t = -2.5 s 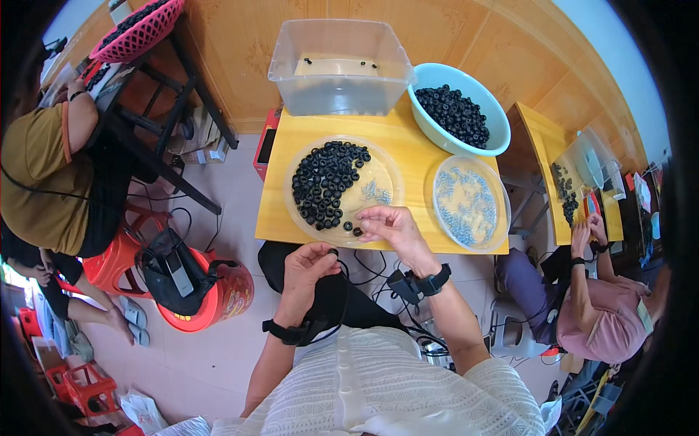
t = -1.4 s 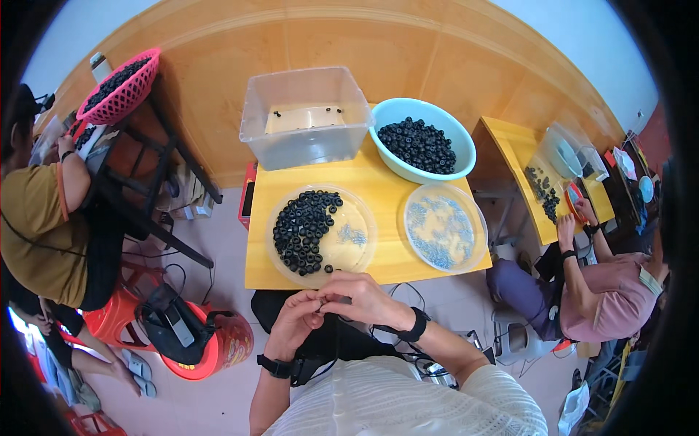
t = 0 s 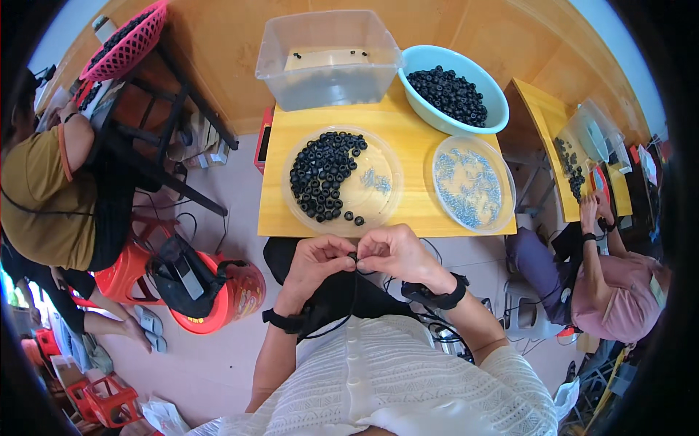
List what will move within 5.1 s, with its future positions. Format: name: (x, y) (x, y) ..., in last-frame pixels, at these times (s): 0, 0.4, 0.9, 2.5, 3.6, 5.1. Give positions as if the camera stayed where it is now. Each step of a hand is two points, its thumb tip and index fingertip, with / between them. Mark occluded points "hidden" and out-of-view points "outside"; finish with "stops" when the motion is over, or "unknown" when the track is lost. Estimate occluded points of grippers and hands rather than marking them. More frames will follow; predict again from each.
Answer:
small black plastic wheel: (353, 256) (353, 257) (342, 258) hidden (333, 252) (341, 246)
small black plastic wheel: hidden hidden hidden hidden (369, 148) (348, 242)
right hand: (362, 264)/(361, 257) (362, 262)/(361, 258) (350, 252)/(354, 261) (372, 147)/(363, 143) (371, 152)/(369, 146) (357, 242)/(352, 237)

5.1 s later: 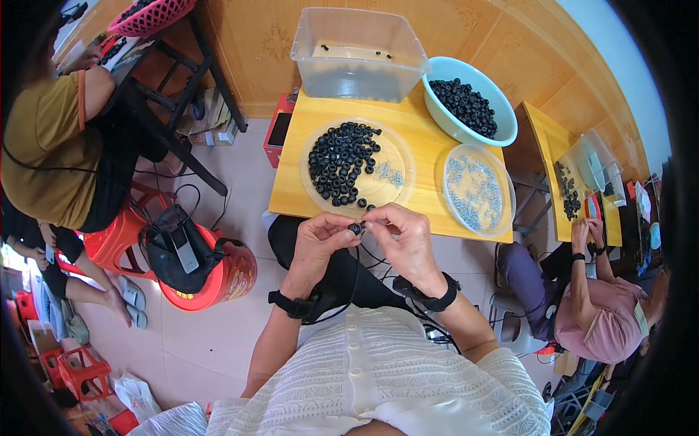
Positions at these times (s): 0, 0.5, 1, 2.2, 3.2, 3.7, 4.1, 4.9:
small black plastic wheel: (355, 229) (355, 230) (358, 230) (369, 231) hidden hidden hidden hidden
left hand: (351, 233)/(352, 221) (352, 235)/(352, 223) (359, 236)/(357, 226) (363, 233)/(369, 233) (348, 225)/(352, 223) (344, 224)/(348, 222) (351, 206)/(356, 204) (375, 179)/(377, 178)
right hand: (372, 225)/(369, 219) (368, 232)/(367, 227) (369, 231)/(369, 223) (374, 236)/(378, 228) (432, 147)/(431, 137) (382, 181)/(378, 177) (388, 173)/(387, 172) (390, 175)/(386, 169)

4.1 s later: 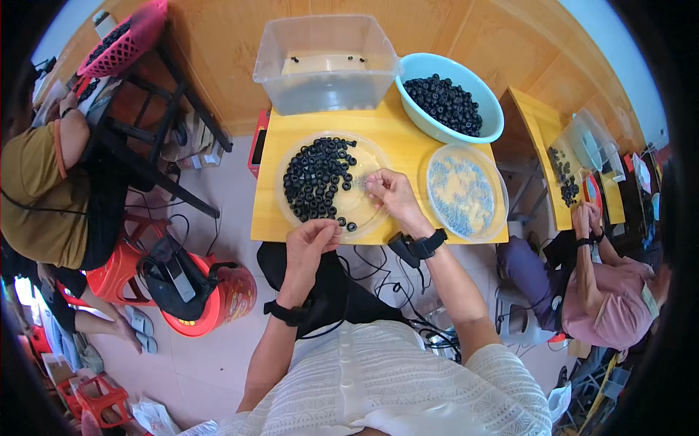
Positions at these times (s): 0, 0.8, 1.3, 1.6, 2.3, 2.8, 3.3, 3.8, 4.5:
small black plastic wheel: hidden hidden hidden hidden hidden (342, 187) (330, 229) (331, 243) (337, 249)
thin metal axle pin: (365, 182) (363, 192) hidden hidden hidden hidden (348, 233) (335, 244) hidden
left hand: (330, 227)/(336, 224) (353, 195)/(356, 193) (353, 205)/(358, 210) (358, 212)/(362, 219) (344, 189)/(342, 179) (343, 190)/(343, 179) (324, 228)/(327, 220) (324, 243)/(327, 234) (330, 249)/(334, 240)
right hand: (368, 186)/(367, 185) (369, 189)/(364, 182) (359, 217)/(359, 207) (366, 223)/(366, 213) (372, 222)/(376, 218) (373, 223)/(373, 216) (354, 235)/(350, 228) (341, 247)/(338, 240) (345, 250)/(344, 247)

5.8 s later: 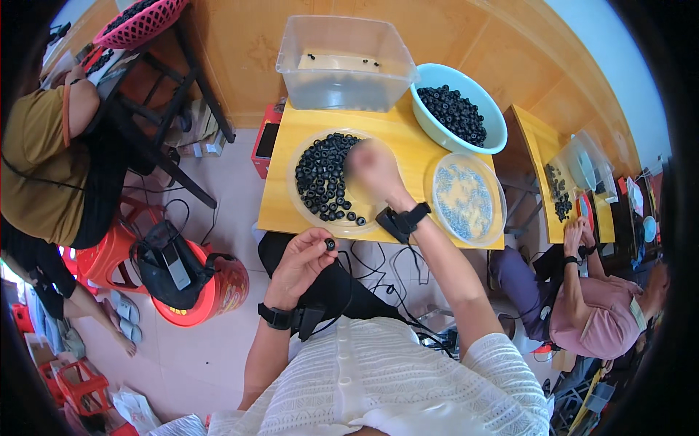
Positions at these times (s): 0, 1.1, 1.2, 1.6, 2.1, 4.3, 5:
small black plastic wheel: (330, 244) (336, 237) (338, 237) (343, 239) stops
left hand: (323, 244)/(327, 235) (330, 240)/(332, 229) (331, 240)/(333, 230) (338, 243)/(338, 234) (340, 242)/(343, 229) (344, 248)/(344, 236) (344, 246)/(345, 235)
right hand: (357, 167)/(353, 162) (354, 236)/(349, 222) (355, 236)/(349, 223) (353, 240)/(350, 230) (365, 233)/(360, 224) (359, 247)/(348, 232) (357, 241)/(357, 236)

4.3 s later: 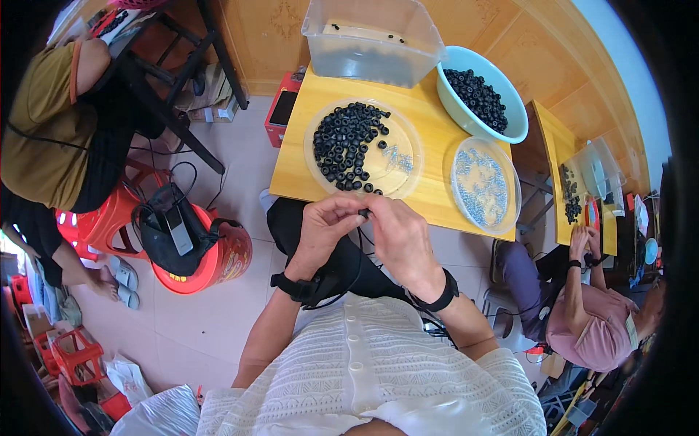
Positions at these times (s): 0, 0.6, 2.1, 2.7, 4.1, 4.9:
left hand: (361, 219)/(362, 207) (361, 217)/(363, 206) (351, 216)/(350, 205) (345, 212)/(348, 207) (338, 203)/(343, 194) (338, 206)/(343, 198)
right hand: (379, 219)/(370, 202) (375, 213)/(376, 208) (387, 208)/(387, 197) (400, 147)/(401, 139) (405, 154)/(399, 150) (384, 174)/(382, 168)

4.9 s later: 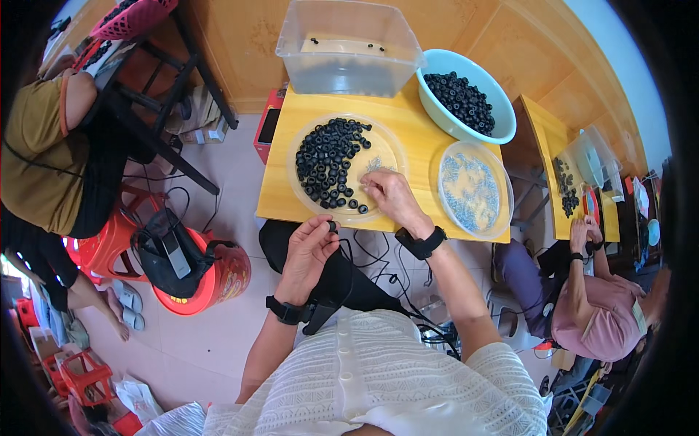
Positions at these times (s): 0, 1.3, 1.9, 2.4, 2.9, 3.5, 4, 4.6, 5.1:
small black plastic wheel: (332, 227) (340, 229) (339, 229) (345, 232) (351, 244) (335, 233) (328, 233) (332, 227) (331, 224)
small black plastic wheel: hidden hidden hidden hidden hidden hidden hidden (362, 173) (350, 205)
left hand: (323, 225)/(328, 217) (330, 223)/(343, 220) (331, 227)/(341, 218) (338, 231)/(342, 221) (348, 247)/(350, 238) (329, 232)/(331, 225) (323, 232)/(325, 225) (324, 226)/(328, 218) (323, 224)/(326, 214)
right hand: (369, 188)/(367, 183) (357, 235)/(357, 229) (356, 233)/(356, 226) (356, 238)/(354, 230) (357, 246)/(359, 241) (374, 139)/(373, 136) (367, 141)/(365, 137) (367, 170)/(362, 167) (357, 200)/(350, 199)

